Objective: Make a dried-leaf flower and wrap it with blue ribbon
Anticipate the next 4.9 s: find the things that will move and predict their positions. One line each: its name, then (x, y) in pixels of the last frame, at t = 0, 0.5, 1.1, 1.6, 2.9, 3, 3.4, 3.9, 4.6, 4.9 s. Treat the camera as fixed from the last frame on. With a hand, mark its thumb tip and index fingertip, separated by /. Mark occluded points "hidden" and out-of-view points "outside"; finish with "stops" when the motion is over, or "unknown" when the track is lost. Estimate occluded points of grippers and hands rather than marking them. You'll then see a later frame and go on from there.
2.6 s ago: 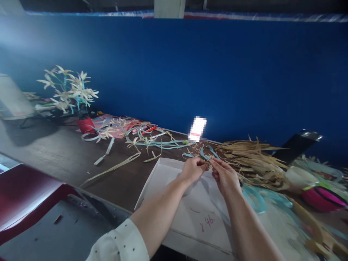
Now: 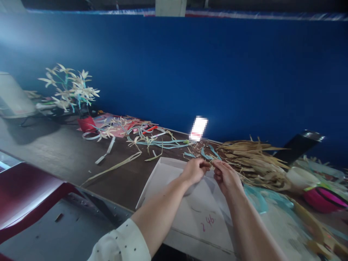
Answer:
left hand: (210, 168)/(210, 166) (212, 168)/(211, 168) (211, 165)/(208, 170) (210, 164)/(208, 168) (209, 160)/(207, 163) (208, 160)/(206, 162) (202, 152)/(200, 154) (206, 156)/(205, 161) (206, 160)/(205, 161) (206, 160)/(207, 161)
right hand: (214, 161)/(216, 162) (214, 160)/(216, 161) (213, 160)/(213, 161) (212, 161)/(212, 158) (212, 161)/(212, 160) (212, 161)/(211, 161) (207, 165)/(207, 164) (205, 164)/(204, 164) stops

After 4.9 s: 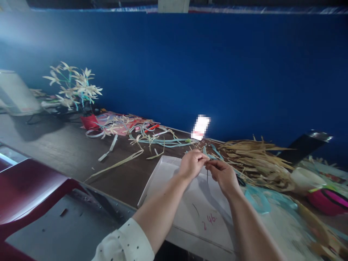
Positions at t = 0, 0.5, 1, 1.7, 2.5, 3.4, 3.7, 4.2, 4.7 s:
small tan dried-leaf flower: (207, 163) (209, 162) (207, 163) (207, 164) (205, 164) (216, 162) (215, 162) (212, 162) (212, 163)
left hand: (208, 158)/(209, 160) (205, 160)/(214, 158) (209, 154)/(209, 159) (209, 159)/(207, 158) (208, 158)/(207, 160) (215, 162)/(213, 158) (214, 163)/(213, 162) (211, 160)/(210, 157) (209, 160)/(209, 160)
right hand: (207, 164)/(206, 165) (209, 163)/(209, 164) (209, 164)/(207, 165) (207, 162)/(205, 162) (206, 162)/(204, 163) (218, 158)/(216, 159) stops

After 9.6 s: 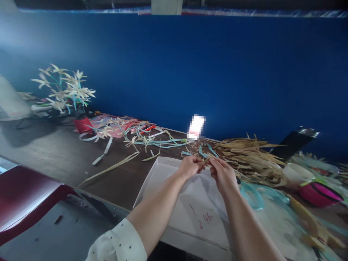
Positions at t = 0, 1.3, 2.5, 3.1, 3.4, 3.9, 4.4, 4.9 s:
left hand: (206, 162)/(204, 165) (205, 164)/(211, 158) (207, 165)/(206, 168) (207, 167)/(205, 170) (204, 161)/(204, 164) (208, 164)/(206, 166) stops

